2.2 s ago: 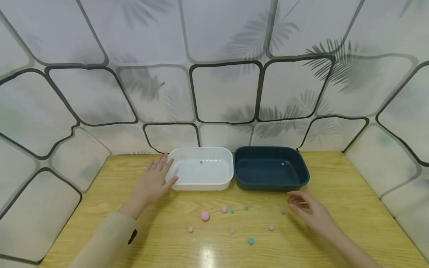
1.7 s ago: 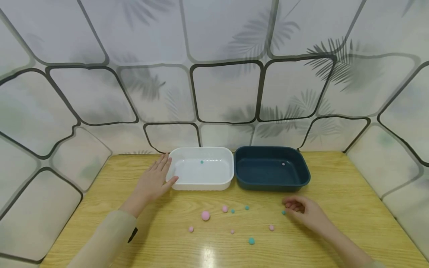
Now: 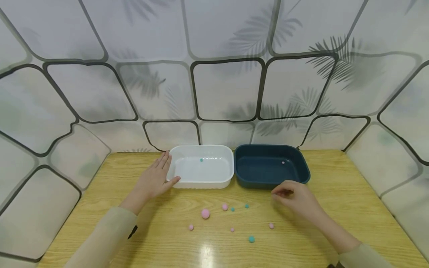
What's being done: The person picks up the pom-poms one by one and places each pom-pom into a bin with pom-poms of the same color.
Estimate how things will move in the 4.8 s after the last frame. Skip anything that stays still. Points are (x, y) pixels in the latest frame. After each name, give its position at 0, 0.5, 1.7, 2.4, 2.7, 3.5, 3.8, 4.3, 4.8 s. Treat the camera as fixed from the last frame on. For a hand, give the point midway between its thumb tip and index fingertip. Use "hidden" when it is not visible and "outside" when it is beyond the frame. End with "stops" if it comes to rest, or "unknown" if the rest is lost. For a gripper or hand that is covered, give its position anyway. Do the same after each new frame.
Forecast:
right hand: (272, 195) (252, 179) (221, 155) (218, 153) (219, 152) (226, 157) (232, 163) (242, 176) (251, 189)

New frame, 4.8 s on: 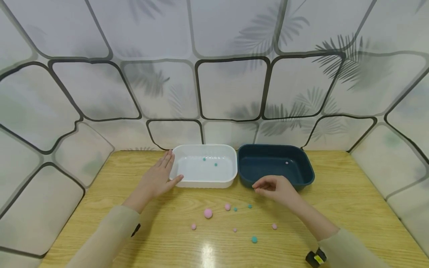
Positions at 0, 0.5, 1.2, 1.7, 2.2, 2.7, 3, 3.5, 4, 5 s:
small teal pom-pom: (250, 206) (250, 206) (250, 206) (249, 205) (250, 205) (250, 205) (250, 204) (245, 199) hidden hidden
right hand: (254, 189) (254, 200) (250, 203) (248, 205) (248, 206) (248, 205) (248, 204) (244, 199) (232, 179) (220, 157)

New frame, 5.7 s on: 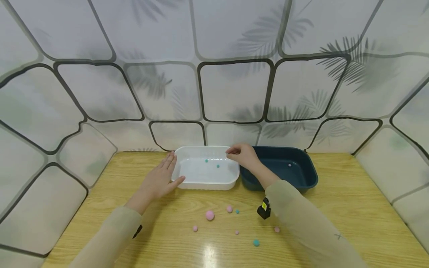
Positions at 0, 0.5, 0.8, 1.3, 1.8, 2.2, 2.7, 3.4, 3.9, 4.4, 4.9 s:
right hand: (227, 154) (228, 153) (229, 153) (232, 159) (235, 170) (239, 183) (247, 199) (251, 222) (251, 235) (251, 242) (252, 244)

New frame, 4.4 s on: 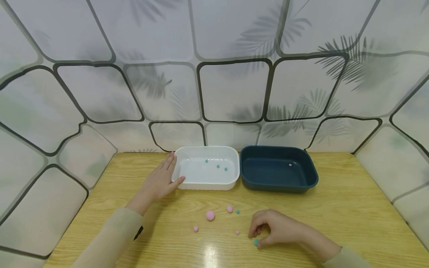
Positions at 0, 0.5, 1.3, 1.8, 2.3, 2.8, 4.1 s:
larger teal pom-pom: (256, 242) (256, 241) (252, 226) (241, 202) (232, 183) (227, 166) hidden
right hand: (252, 242) (253, 244) (250, 228) (240, 203) (230, 184) (226, 166) (229, 149)

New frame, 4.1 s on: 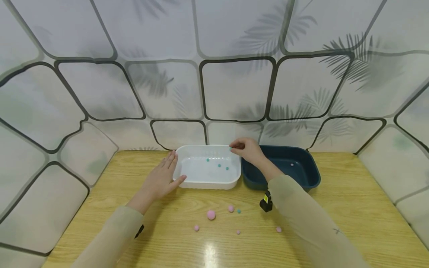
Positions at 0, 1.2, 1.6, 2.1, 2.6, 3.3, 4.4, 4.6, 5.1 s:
right hand: (230, 148) (233, 149) (234, 154) (234, 165) (239, 179) (241, 200) (239, 209) stops

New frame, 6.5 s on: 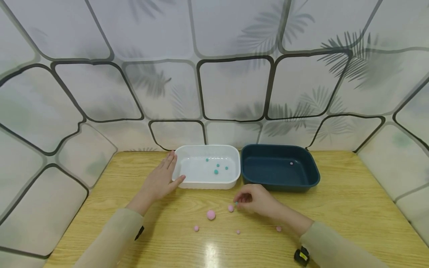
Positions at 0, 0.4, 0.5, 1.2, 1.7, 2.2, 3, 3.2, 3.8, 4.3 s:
small teal pom-pom: (237, 203) (232, 197) (230, 193) hidden hidden hidden (217, 160) stops
right hand: (235, 204) (231, 196) (230, 193) (225, 173) (225, 153) (223, 149) (230, 148) (233, 148) (254, 146) (277, 149)

